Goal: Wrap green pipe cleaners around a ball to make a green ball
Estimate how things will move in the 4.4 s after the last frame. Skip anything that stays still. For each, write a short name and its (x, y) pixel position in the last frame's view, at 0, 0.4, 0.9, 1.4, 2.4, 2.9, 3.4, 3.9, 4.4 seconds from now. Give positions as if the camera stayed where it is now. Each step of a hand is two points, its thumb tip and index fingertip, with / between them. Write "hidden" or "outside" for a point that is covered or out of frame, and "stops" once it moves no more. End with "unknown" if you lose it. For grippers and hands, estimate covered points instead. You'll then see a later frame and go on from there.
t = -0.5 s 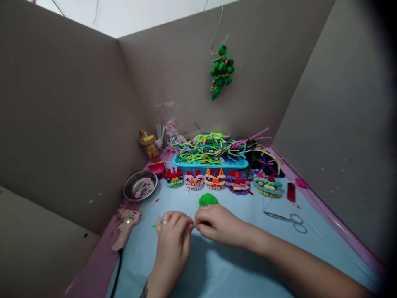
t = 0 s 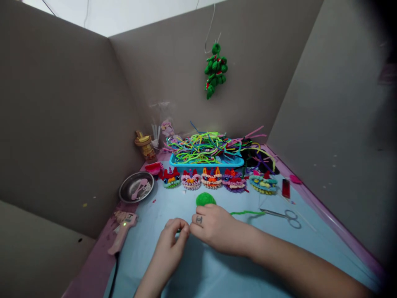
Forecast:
long green pipe cleaner: (236, 214) (237, 216) (208, 242) (194, 237) (222, 222) (222, 221) (212, 211) (199, 210) (191, 203)
left hand: (187, 226)/(188, 237) (186, 225)/(188, 235) (186, 237)/(192, 241) (185, 235)/(192, 238) (196, 227)/(199, 230) (197, 225)/(199, 228) (192, 215)/(193, 221) (181, 220)/(183, 220) (159, 217)/(159, 217)
right hand: (195, 229)/(195, 232) (194, 229)/(196, 232) (193, 240)/(197, 244) (199, 243)/(197, 241) unknown

